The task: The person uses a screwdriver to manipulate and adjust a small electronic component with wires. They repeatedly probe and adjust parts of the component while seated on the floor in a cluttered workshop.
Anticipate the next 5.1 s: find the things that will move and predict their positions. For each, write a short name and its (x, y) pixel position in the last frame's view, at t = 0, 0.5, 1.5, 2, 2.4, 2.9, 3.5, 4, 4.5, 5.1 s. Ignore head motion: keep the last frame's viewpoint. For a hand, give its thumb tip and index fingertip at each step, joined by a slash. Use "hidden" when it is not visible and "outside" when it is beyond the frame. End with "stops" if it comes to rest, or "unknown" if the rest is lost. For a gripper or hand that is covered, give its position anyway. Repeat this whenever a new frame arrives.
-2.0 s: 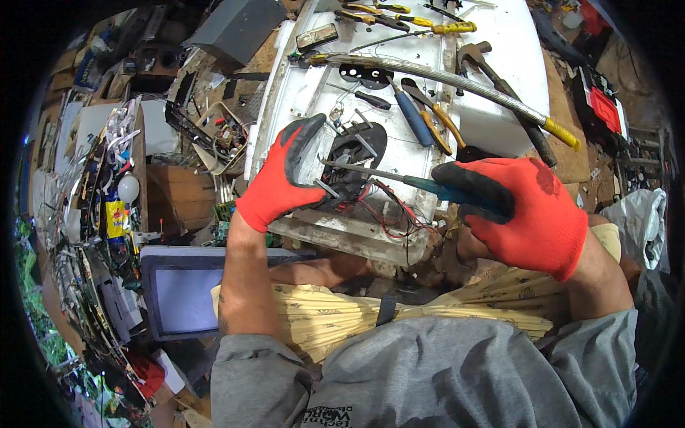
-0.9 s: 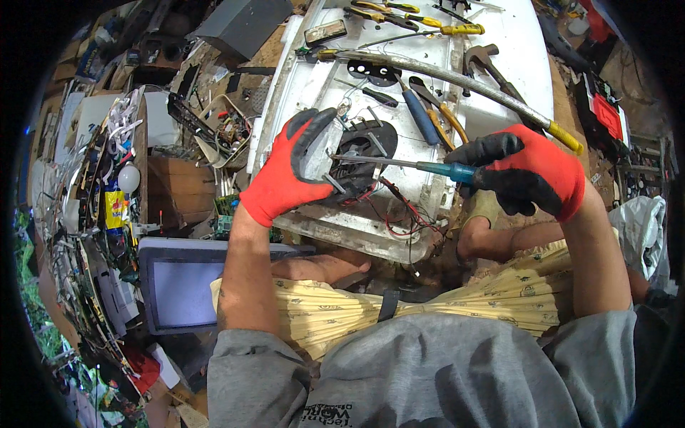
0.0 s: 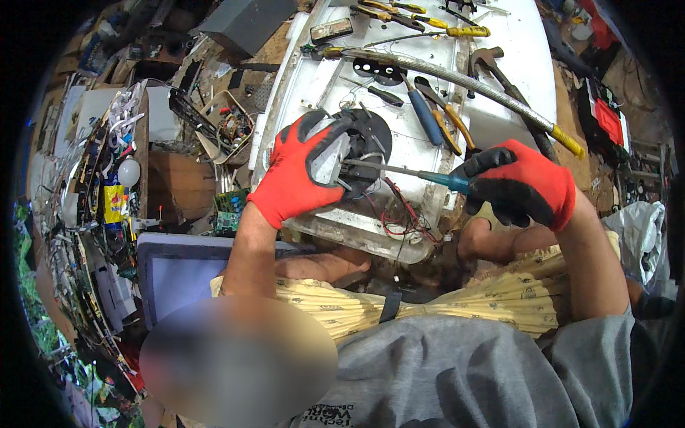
teal-handled screwdriver: (423, 174) (423, 185) (424, 174) (423, 172) (422, 175) (423, 171) (422, 150) stops
round black component with heatsink and wires: (347, 155) (346, 156) (346, 154) (346, 154) (345, 154) (342, 151) (335, 143) (332, 142) (329, 141) (325, 142)
left hand: (338, 191)/(338, 128) (338, 198)/(350, 142) (342, 197)/(344, 141) (343, 195)/(350, 140) (342, 196)/(350, 138) (338, 183)/(342, 154) (347, 173)/(345, 149) (352, 177)/(329, 132) (346, 176)/(324, 131) (320, 162)/(320, 138)
right hand: (479, 187)/(466, 193) (462, 198)/(464, 200) (469, 191)/(466, 161) (465, 189)/(465, 167) (462, 197)/(463, 178) (467, 187)/(458, 175) (499, 128)/(480, 121) (500, 154)/(487, 128) (498, 160)/(490, 125) (486, 154)/(482, 116)

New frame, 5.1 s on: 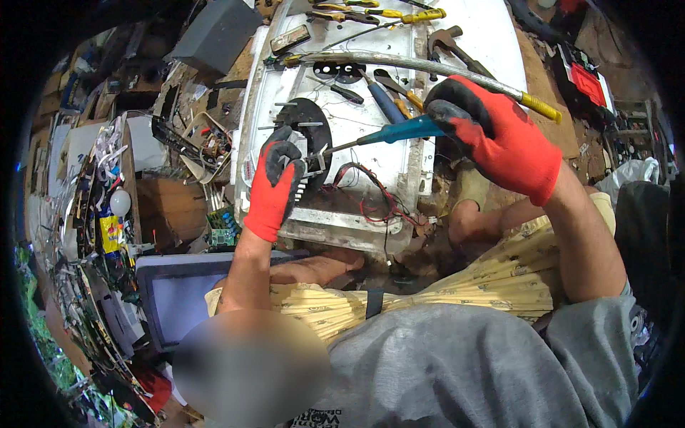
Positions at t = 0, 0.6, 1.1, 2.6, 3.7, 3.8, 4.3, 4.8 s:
teal-handled screwdriver: (380, 136) (387, 126) (381, 127) (383, 121) (377, 116) stops
left hand: (294, 166)/(291, 144) (298, 161)/(298, 145) (295, 162)/(294, 147) (295, 158)/(292, 132) (296, 154)/(293, 131) stops
right hand: (445, 131)/(436, 94) (449, 122)/(436, 88) (449, 119)/(435, 92) (444, 116)/(426, 70) (448, 103)/(424, 62) (452, 99)/(429, 60) (438, 97)/(419, 79) (445, 81)/(431, 51)

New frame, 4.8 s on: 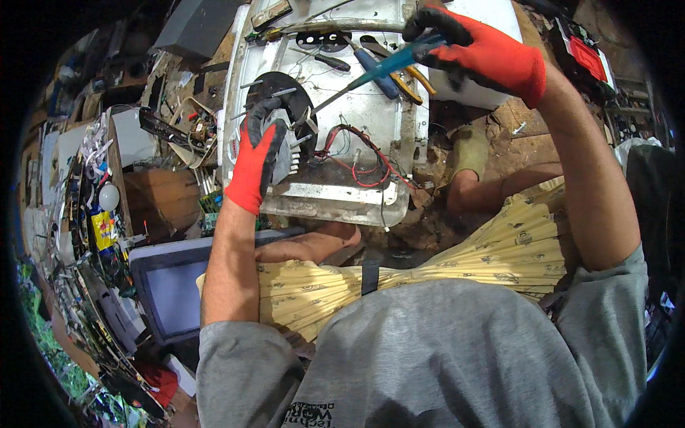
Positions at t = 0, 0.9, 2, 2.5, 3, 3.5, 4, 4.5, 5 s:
teal-handled screwdriver: (362, 79) (360, 77) (366, 85) (363, 75) (364, 79) (361, 81) (375, 70) (357, 83) (371, 92)
round black component with heatsink and wires: (280, 123) (279, 124) (279, 124) (279, 124) (279, 125) (276, 127) (287, 124) (267, 131) (280, 125)
left hand: (280, 124)/(274, 103) (277, 124)/(273, 105) (279, 123)/(275, 105) (276, 125)/(270, 106) (278, 124)/(273, 105) (272, 127)/(267, 111) (276, 130)/(260, 115) (259, 128)/(257, 112) (275, 127)/(264, 109)
right hand: (432, 40)/(415, 13) (430, 47)/(405, 28) (422, 45)/(418, 34) (430, 42)/(424, 45) (432, 51)/(415, 24) (420, 43)/(411, 39) (425, 51)/(412, 31) (403, 77)/(381, 48) (423, 92)/(408, 66)

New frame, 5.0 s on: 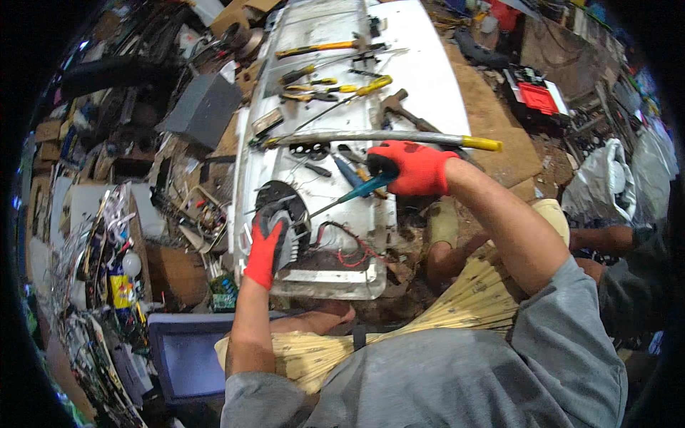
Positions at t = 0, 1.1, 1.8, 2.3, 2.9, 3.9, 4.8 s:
teal-handled screwdriver: (351, 195) (352, 206) (348, 211) (353, 208) (339, 206) (342, 209) (352, 214)
round black component with heatsink and wires: (283, 223) (287, 222) (286, 221) (289, 220) (288, 218) (298, 189) (291, 213)
left hand: (279, 224)/(268, 208) (288, 225)/(276, 207) (287, 222)/(282, 207) (287, 221)/(288, 204) (292, 230)/(272, 205) (301, 213)/(284, 199) (299, 224)/(289, 204)
right hand: (389, 189)/(376, 170) (383, 205)/(372, 184) (374, 217)/(366, 203) (369, 212)/(370, 208) (347, 226)/(342, 212) (358, 241)/(358, 232) (352, 235)/(355, 214)

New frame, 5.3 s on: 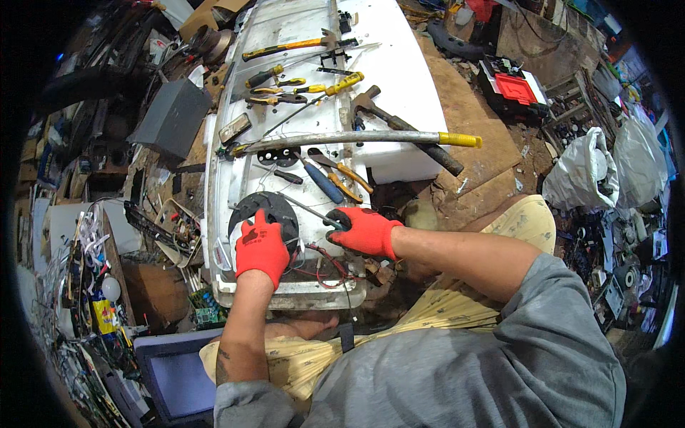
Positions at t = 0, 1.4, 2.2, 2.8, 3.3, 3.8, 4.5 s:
teal-handled screwdriver: (324, 218) hidden hidden hidden (321, 222) (321, 234) (322, 239)
round black component with heatsink and wires: (264, 227) (275, 217) hidden hidden (255, 213) (258, 217) (260, 215)
left hand: (282, 248)/(274, 233) (284, 235)/(266, 214) (280, 239)/(252, 211) (258, 243)/(230, 215) (269, 243)/(231, 211) (271, 245)/(235, 217) (274, 243)/(240, 214)
right hand: (330, 238)/(333, 226) (325, 260)/(317, 244) (350, 255)/(344, 227) (342, 252)/(340, 240) (357, 235)/(343, 222) (356, 246)/(347, 237) (357, 248)/(348, 235)

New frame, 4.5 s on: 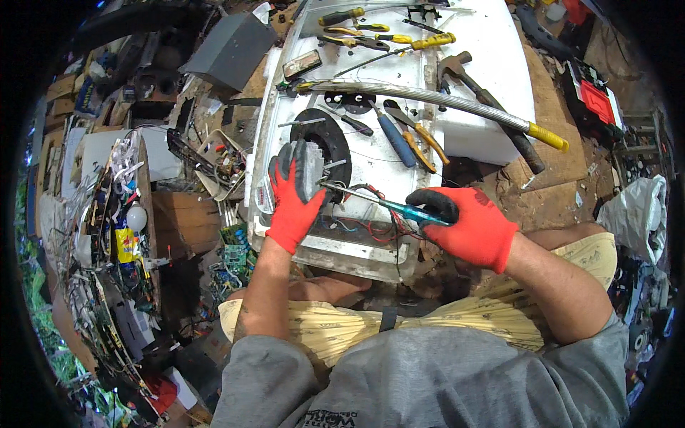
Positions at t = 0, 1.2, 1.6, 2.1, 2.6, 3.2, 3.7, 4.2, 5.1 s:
teal-handled screwdriver: (387, 204) (403, 199) (400, 190) (405, 183) (410, 179) (385, 184) (382, 183) (379, 180) (386, 178)
round black component with heatsink and wires: (316, 160) (332, 159) (332, 154) (336, 151) (336, 151) (352, 164) (351, 161) (343, 158) (348, 167)
left hand: (325, 193)/(293, 156) (345, 198)/(315, 160) (351, 196)/(321, 155) (359, 194)/(335, 150) (355, 189)/(329, 142) (369, 208)/(337, 151) (371, 212)/(349, 156) (367, 214)/(346, 151) (366, 208)/(351, 149)
right hand: (425, 225)/(416, 206) (418, 221)/(420, 206) (409, 202)/(414, 189) (414, 191)/(418, 178) (418, 190)/(411, 173) (380, 198)/(378, 174) (375, 196)/(377, 180) (374, 192)/(376, 180) (374, 184)/(375, 168)

